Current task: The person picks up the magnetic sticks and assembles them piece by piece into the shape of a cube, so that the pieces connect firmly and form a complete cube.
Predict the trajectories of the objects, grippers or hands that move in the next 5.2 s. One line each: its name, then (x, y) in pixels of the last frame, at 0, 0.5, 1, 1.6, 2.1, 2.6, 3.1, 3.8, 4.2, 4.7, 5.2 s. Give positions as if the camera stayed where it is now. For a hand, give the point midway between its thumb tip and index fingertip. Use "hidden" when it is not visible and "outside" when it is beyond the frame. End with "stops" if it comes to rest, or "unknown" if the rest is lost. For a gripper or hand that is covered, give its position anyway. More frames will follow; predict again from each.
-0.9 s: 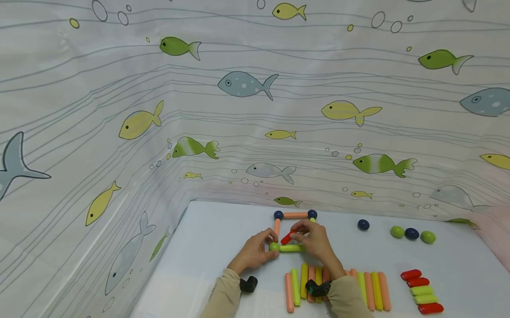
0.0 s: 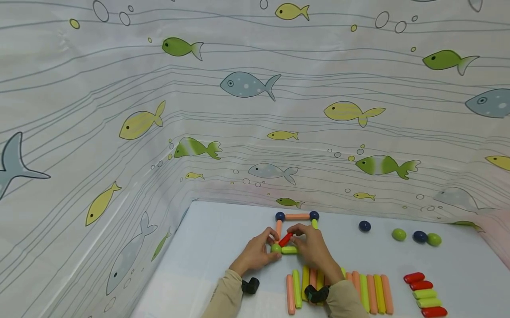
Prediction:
long lime-green magnetic stick: (297, 289) (297, 289) (297, 289) (293, 277) (306, 225) (303, 227) stops
right hand: (285, 237) (290, 236) (284, 276) (286, 263) (313, 218) (309, 219) (307, 222) (312, 224) (311, 227) (307, 229) (307, 230)

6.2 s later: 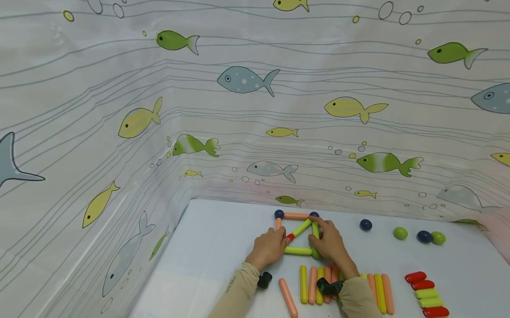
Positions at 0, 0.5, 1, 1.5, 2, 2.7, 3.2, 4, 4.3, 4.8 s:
long orange magnetic stick: (288, 298) (288, 298) (288, 298) (284, 292) (297, 239) (281, 240) stops
dark blue magnetic ball: (366, 224) (366, 224) (366, 224) (366, 224) (366, 224) (366, 224) (362, 225) (357, 225) (327, 213) (287, 223)
right hand: (307, 228) (307, 226) (311, 235) (279, 298) (289, 242) (277, 235) (333, 218) (351, 223) (323, 213) (284, 224)

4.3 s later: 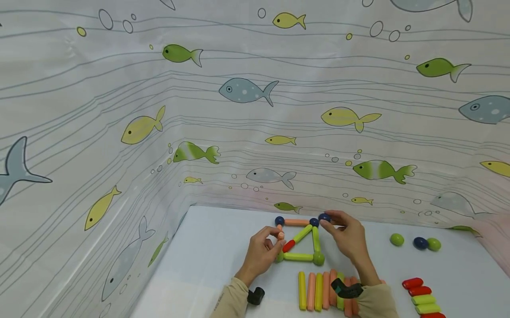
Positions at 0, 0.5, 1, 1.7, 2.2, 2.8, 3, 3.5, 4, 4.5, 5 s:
dark blue magnetic ball: (324, 218) (285, 228) stops
long yellow magnetic stick: (302, 291) (302, 291) (302, 291) (302, 294) (295, 263) (304, 226) stops
green magnetic ball: (397, 239) (397, 239) (397, 239) (397, 239) (397, 239) (397, 239) (397, 239) (397, 239) (396, 239) (395, 238) (363, 226)
left hand: (280, 239) (281, 240) (280, 234) (285, 230) (285, 230) (290, 229) (291, 229) (297, 231) stops
right hand: (320, 218) (283, 228) (284, 229) (290, 280) (298, 257) (313, 227) (313, 227) (313, 226) (371, 224) (390, 237) (357, 225)

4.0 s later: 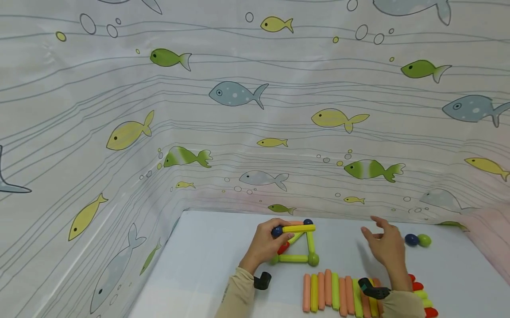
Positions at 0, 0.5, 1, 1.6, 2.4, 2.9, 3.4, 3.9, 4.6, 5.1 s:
green magnetic ball: (388, 236) (387, 236) (356, 225) (321, 226) (322, 228) (321, 228) (321, 228) (321, 227) (321, 231) (320, 231)
long orange magnetic stick: (307, 292) (307, 292) (307, 292) (307, 292) (307, 292) (307, 292) (299, 275) (318, 244) stops
right hand: (363, 223) (383, 235) (350, 224) (313, 228) (309, 276) (300, 287) (293, 271) (311, 245) (313, 245) (336, 243)

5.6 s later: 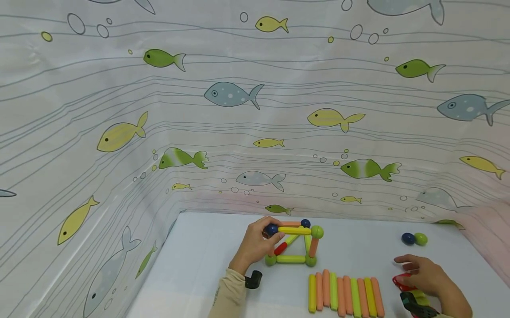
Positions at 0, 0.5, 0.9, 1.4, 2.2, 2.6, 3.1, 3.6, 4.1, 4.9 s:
short red magnetic stick: (402, 279) (395, 276) (380, 238) (314, 252) (284, 240) stops
long yellow magnetic stick: (312, 293) (312, 293) (312, 293) (312, 293) (312, 293) (312, 293) (312, 293) (308, 294) (307, 295) (299, 279)
right hand: (394, 275) (394, 279) (376, 241) (312, 254) (281, 244) (281, 245) (307, 266) (304, 287) (304, 288) (293, 277)

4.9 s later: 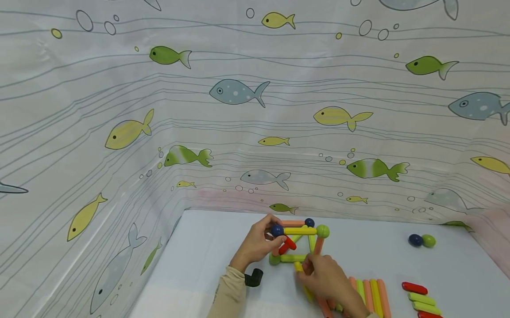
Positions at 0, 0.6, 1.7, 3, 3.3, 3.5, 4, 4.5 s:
long lime-green magnetic stick: (296, 238) (296, 238) (296, 238) (296, 238) (294, 235) (295, 235) (304, 240) (310, 244)
long orange magnetic stick: (276, 251) (276, 251) (275, 249) (275, 250) (275, 246) (274, 246) (276, 230) (282, 215)
dark blue magnetic ball: (277, 231) (278, 231) (273, 229) (273, 231) (273, 232) (273, 232) (277, 215) (284, 201)
long yellow magnetic stick: (300, 231) (300, 231) (296, 229) (295, 229) (295, 228) (295, 228) (296, 227) (290, 218)
green magnetic ball: (323, 231) (323, 231) (318, 228) (317, 226) (317, 227) (317, 226) (316, 239) (296, 236)
long orange magnetic stick: (319, 246) (319, 246) (317, 239) (317, 237) (316, 241) (316, 241) (312, 254) (292, 249)
short red magnetic stick: (290, 243) (290, 243) (287, 239) (286, 239) (286, 239) (286, 239) (284, 229) (284, 217)
long yellow magnetic stick: (304, 280) (304, 258) (300, 248) (302, 247) (302, 247) (303, 247) (298, 250) (286, 239)
left hand: (280, 233) (280, 233) (279, 233) (279, 235) (275, 247) (274, 252) (268, 242) (269, 234)
right hand: (298, 277) (296, 260) (292, 248) (310, 244) (310, 249) (307, 256) (305, 270) (286, 266)

